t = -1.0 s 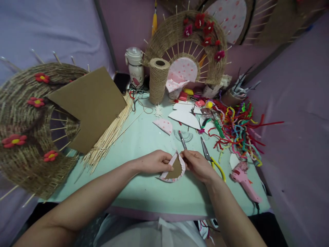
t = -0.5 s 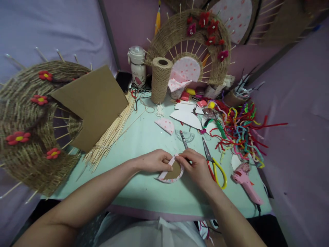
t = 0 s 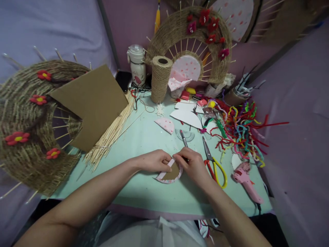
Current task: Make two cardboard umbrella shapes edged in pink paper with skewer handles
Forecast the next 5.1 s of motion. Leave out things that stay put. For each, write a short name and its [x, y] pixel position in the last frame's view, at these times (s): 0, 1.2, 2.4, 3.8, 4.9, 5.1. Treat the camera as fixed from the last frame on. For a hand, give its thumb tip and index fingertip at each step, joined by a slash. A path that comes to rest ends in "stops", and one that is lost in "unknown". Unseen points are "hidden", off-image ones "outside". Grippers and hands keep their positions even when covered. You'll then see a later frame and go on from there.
cardboard half-circle edged in pink dotted paper: [171, 172] [173, 161] [167, 141] [168, 150] stops
left hand: [170, 171]/[168, 171] [174, 162]/[176, 160] [169, 138]/[169, 135] [169, 149]/[172, 150] [171, 142]/[171, 143] [172, 142]/[171, 142]
right hand: [175, 155]/[176, 162] [180, 149]/[178, 156] [175, 137]/[175, 146] [171, 137]/[171, 141] stops

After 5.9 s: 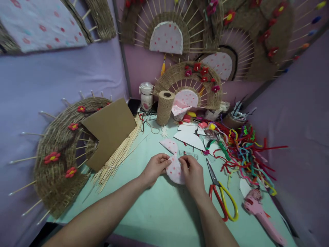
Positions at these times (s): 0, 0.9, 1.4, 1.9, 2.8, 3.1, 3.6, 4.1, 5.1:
cardboard half-circle edged in pink dotted paper: [175, 170] [174, 168] [178, 181] [183, 189] [181, 186] [180, 173] [181, 167] [179, 184] [172, 184]
scissors with red and yellow handles: [217, 185] [218, 185] [200, 190] [194, 188] [199, 188] [207, 180] [206, 170] [206, 170] [205, 185]
left hand: [174, 160]/[170, 160] [170, 157]/[173, 157] [175, 165]/[176, 164] [178, 171]/[178, 167] [176, 168]/[176, 166] [173, 160]/[174, 159] [172, 170]/[175, 166] [177, 170]/[179, 159] [176, 176]/[185, 166]
right hand: [183, 158]/[182, 161] [224, 199]/[227, 203] [197, 204]/[200, 191] [193, 198]/[195, 189] [196, 196]/[196, 193] [193, 190]/[198, 186] [196, 169]/[193, 172] [188, 174]/[196, 174] [203, 196]/[207, 184]

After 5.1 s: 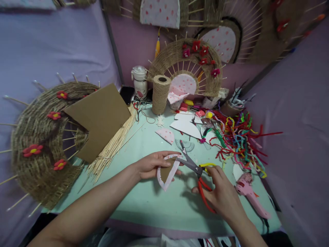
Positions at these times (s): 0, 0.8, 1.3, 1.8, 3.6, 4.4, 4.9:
cardboard half-circle edged in pink dotted paper: [167, 172] [165, 176] [169, 166] [167, 164] [166, 171] stops
scissors with red and yellow handles: [199, 172] [202, 177] [215, 173] [212, 172] [209, 170] stops
pink hot glue gun: [250, 194] [250, 194] [250, 194] [250, 194] [207, 177] stops
left hand: [171, 164]/[180, 154] [172, 170]/[182, 162] [171, 161]/[177, 152] [171, 154]/[175, 151] [175, 161]/[176, 160] [175, 163]/[174, 162] [176, 165]/[175, 164]
right hand: [197, 182]/[202, 171] [202, 184]/[206, 181] [211, 180]/[218, 184] [211, 182]/[214, 180] [202, 182]/[195, 185] [201, 186]/[195, 186] [201, 187]/[194, 186]

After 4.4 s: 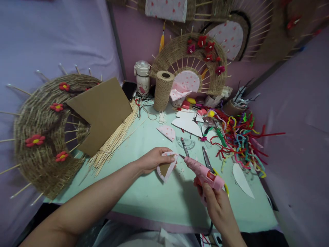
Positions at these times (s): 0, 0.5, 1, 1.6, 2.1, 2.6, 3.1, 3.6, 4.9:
pink hot glue gun: [206, 175] [205, 177] [208, 180] [208, 180] [207, 179] [208, 179] [208, 178] [209, 178] [258, 183]
right hand: [201, 183]/[194, 183] [200, 183]/[193, 182] [203, 185]/[196, 185] [203, 187]/[195, 186] [202, 186]/[194, 186] [203, 186]/[196, 188] [204, 185]/[198, 189] [203, 184]/[197, 190] [247, 189]/[246, 186]

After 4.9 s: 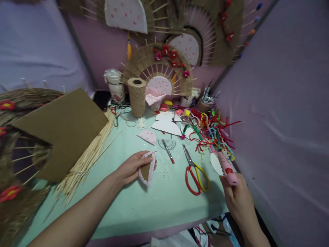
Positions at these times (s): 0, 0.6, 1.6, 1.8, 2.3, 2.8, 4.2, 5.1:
cardboard half-circle edged in pink dotted paper: [147, 169] [148, 168] [147, 167] [146, 168] [146, 174] [146, 174] [146, 181] [146, 181]
pink hot glue gun: [227, 169] [222, 175] [224, 180] stops
left hand: [154, 158]/[154, 158] [155, 157]/[155, 157] [153, 154]/[154, 152] [153, 156]/[154, 155] [154, 163]/[155, 162] [155, 163]/[155, 161] [159, 175]/[159, 172] [159, 174]/[158, 173]
right hand: [221, 176]/[221, 174] [225, 180]/[231, 173] [166, 158]/[164, 157] [160, 155]/[158, 153] [158, 161]/[157, 160] [161, 159]/[160, 157] [162, 167]/[165, 169] [165, 168]/[166, 172]

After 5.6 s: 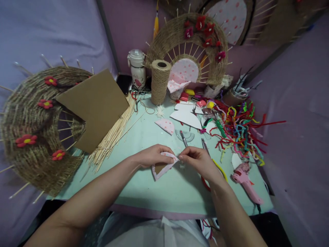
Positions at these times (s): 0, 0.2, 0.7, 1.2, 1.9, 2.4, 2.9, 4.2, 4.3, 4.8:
cardboard half-circle edged in pink dotted paper: [163, 166] [163, 166] [163, 162] [162, 154] [161, 151] [159, 147] [162, 150] [149, 171] [146, 172] [141, 169]
left hand: [176, 162]/[175, 161] [176, 162]/[174, 160] [175, 154]/[173, 154] [170, 144]/[169, 144] [168, 138]/[168, 139] [164, 135]/[164, 135] [168, 140]/[167, 139] [153, 170]/[163, 171] [149, 173]/[161, 174] [142, 167]/[155, 167]
right hand: [178, 156]/[180, 159] [179, 157]/[181, 160] [190, 149]/[191, 152] [188, 151]/[187, 155] [181, 164]/[177, 164] [201, 156]/[199, 158] [178, 148]/[175, 147] [155, 135]/[154, 136] [148, 132]/[147, 133] [137, 115]/[136, 116]

